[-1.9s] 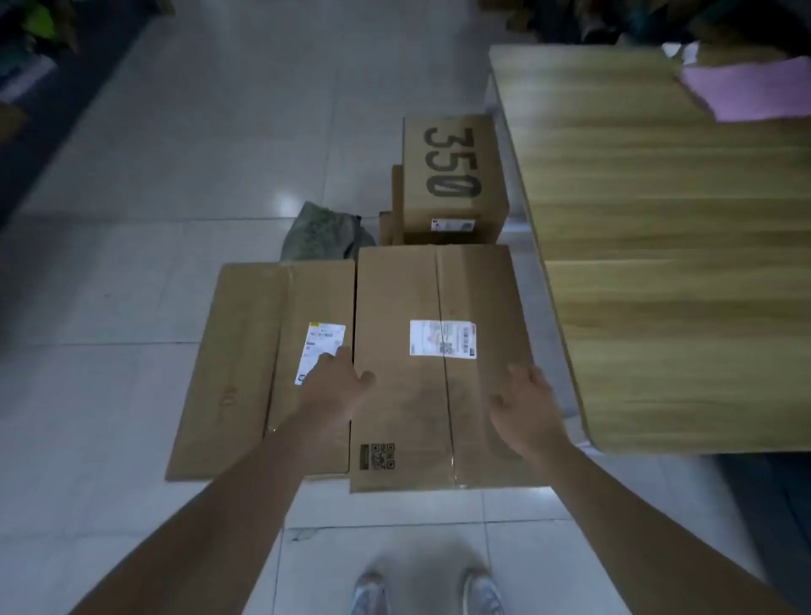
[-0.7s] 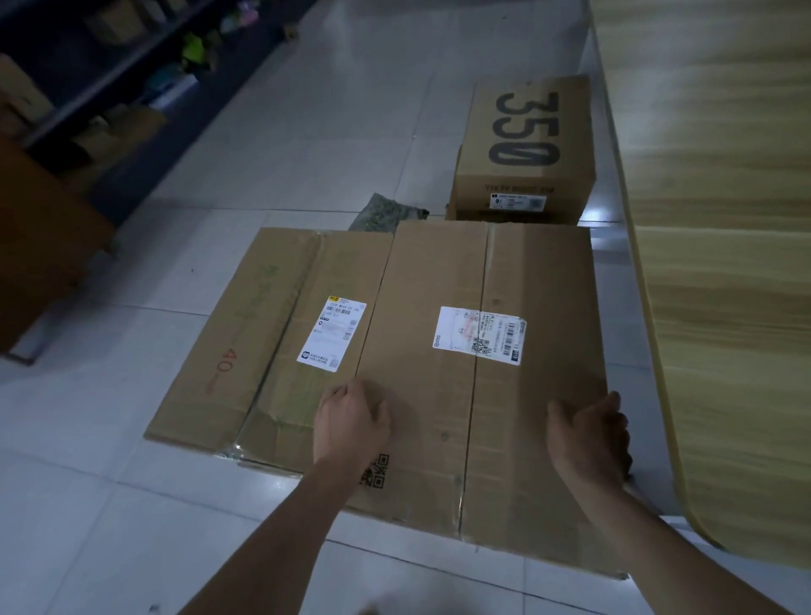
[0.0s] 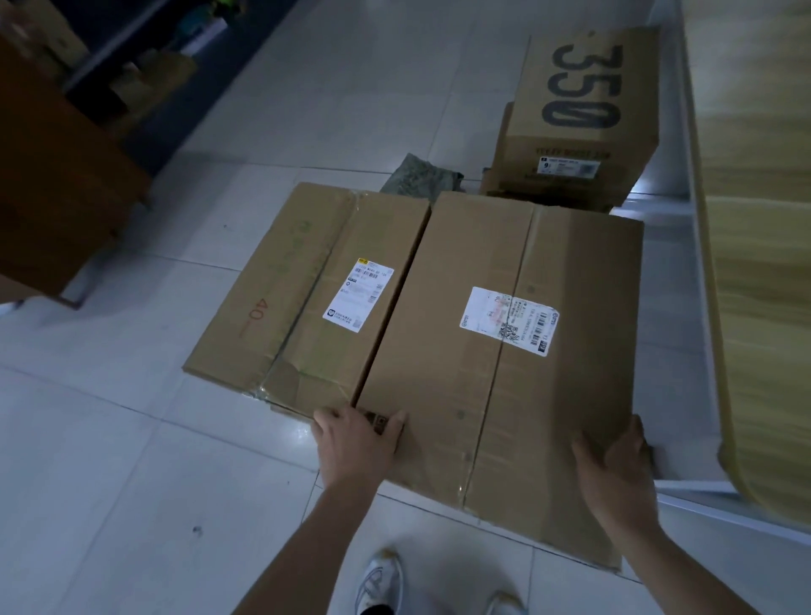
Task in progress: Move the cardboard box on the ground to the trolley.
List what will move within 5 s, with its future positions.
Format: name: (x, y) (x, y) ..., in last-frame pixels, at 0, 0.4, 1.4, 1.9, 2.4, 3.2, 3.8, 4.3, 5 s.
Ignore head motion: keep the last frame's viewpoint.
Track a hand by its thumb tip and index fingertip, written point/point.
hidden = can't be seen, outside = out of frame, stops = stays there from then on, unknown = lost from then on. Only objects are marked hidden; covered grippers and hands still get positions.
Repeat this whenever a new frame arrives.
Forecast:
brown cardboard box with white label and QR code: (498, 361) (492, 360) (483, 335) hidden hidden hidden hidden hidden hidden
left hand: (401, 406)/(354, 415) (407, 399)/(361, 403) (338, 353)/(271, 373) unknown
right hand: (575, 434)/(633, 417) (559, 411)/(627, 416) (660, 352)/(751, 394) unknown

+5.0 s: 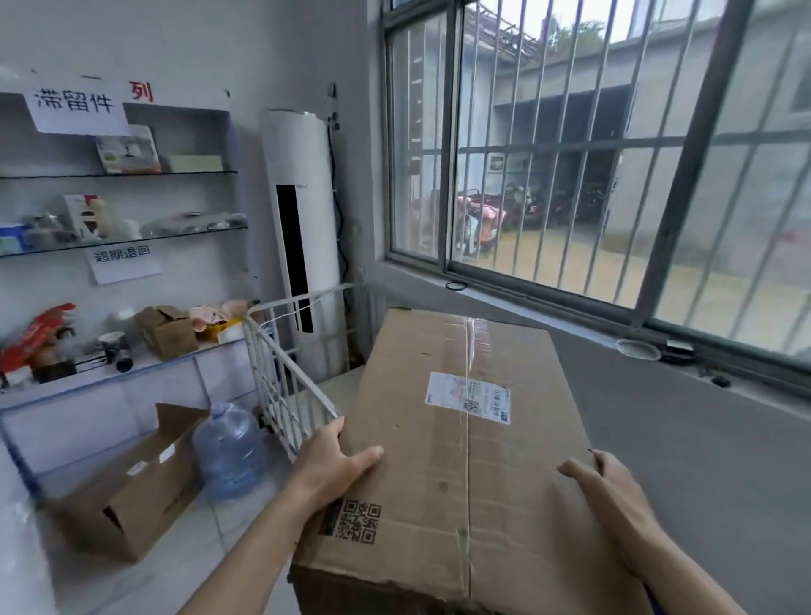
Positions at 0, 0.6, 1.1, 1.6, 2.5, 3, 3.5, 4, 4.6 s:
brown cardboard box with white label and QR code: (469, 450) (519, 372) (527, 378) (535, 432) (500, 501) (495, 511) stops
left hand: (383, 452)/(368, 433) (463, 369)/(453, 357) (494, 363)/(475, 363) (505, 417)/(489, 411) (478, 485)/(467, 473) (473, 495)/(462, 482) (473, 501)/(464, 488) (469, 498)/(467, 494) (465, 430)/(454, 427)
right hand: (559, 463)/(579, 451) (576, 390)/(599, 394) (571, 400)/(593, 414) (574, 459)/(595, 465) (525, 533)/(543, 540) (522, 544)/(539, 549) (519, 541)/(536, 546) (524, 541)/(539, 547) (529, 395)/(538, 389)

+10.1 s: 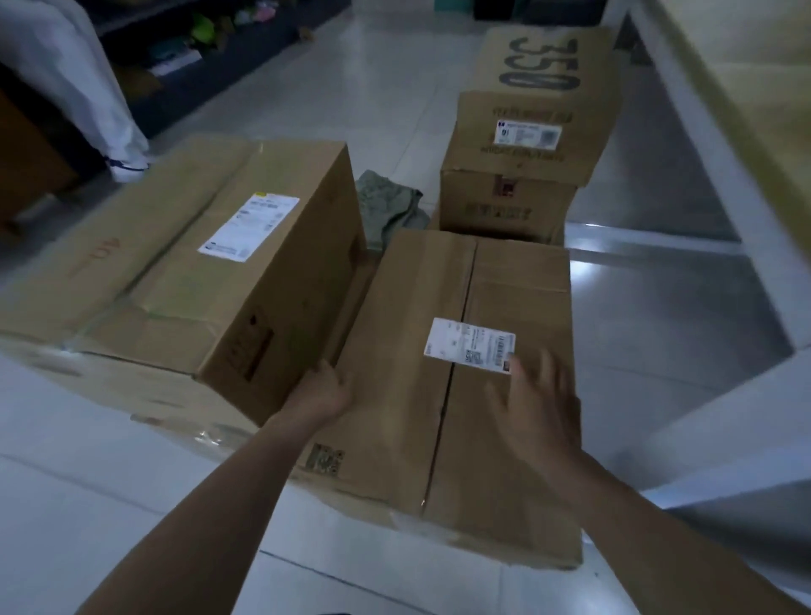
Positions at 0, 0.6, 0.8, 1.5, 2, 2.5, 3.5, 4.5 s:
brown cardboard box with white label and dark taped seam: (450, 380) (450, 380) (460, 358) (408, 243) hidden hidden hidden hidden
left hand: (348, 369)/(324, 370) (367, 358)/(333, 367) (376, 321)/(339, 340) (244, 145)/(206, 218) unknown
right hand: (492, 387)/(512, 356) (540, 360)/(566, 390) (555, 335)/(584, 375) (594, 153)/(624, 215) unknown

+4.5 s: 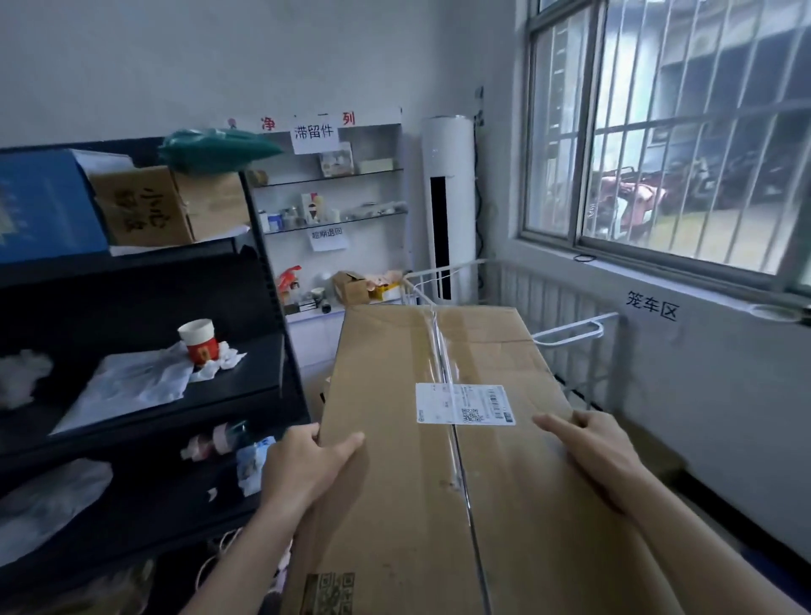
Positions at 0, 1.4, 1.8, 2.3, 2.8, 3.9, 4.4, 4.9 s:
brown cardboard box with white label and dark taped seam: (456, 450) (591, 333) (628, 312) (636, 303) (656, 328) (607, 406) (607, 419) (604, 429)
left hand: (360, 433)/(347, 454) (544, 313)/(535, 318) (582, 295)/(574, 297) (597, 290)/(591, 287) (627, 309)/(615, 315) (592, 388)/(582, 387) (596, 399)/(589, 395) (593, 412)/(582, 408)
right hand: (531, 414)/(547, 438) (655, 345)/(658, 358) (689, 325)/(692, 333) (682, 310)/(689, 324) (699, 338)/(705, 345) (639, 416)/(642, 427) (647, 434)/(643, 436) (638, 442)/(642, 447)

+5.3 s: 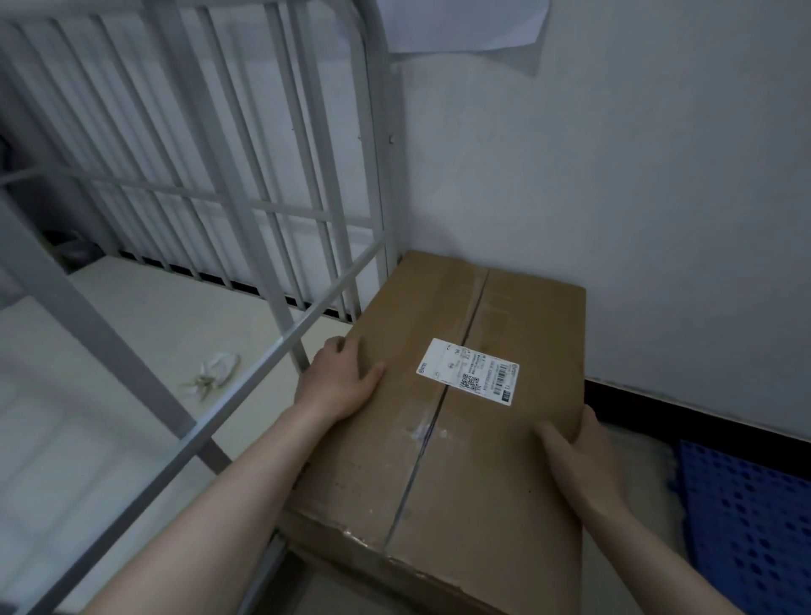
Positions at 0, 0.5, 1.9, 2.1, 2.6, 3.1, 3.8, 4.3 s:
brown cardboard box with white label and dark taped seam: (440, 408) (498, 304) (498, 304) hidden hidden hidden hidden hidden
left hand: (383, 360)/(356, 335) (399, 229)/(377, 240) unknown
right hand: (538, 421)/(552, 403) (620, 273)/(615, 263) unknown

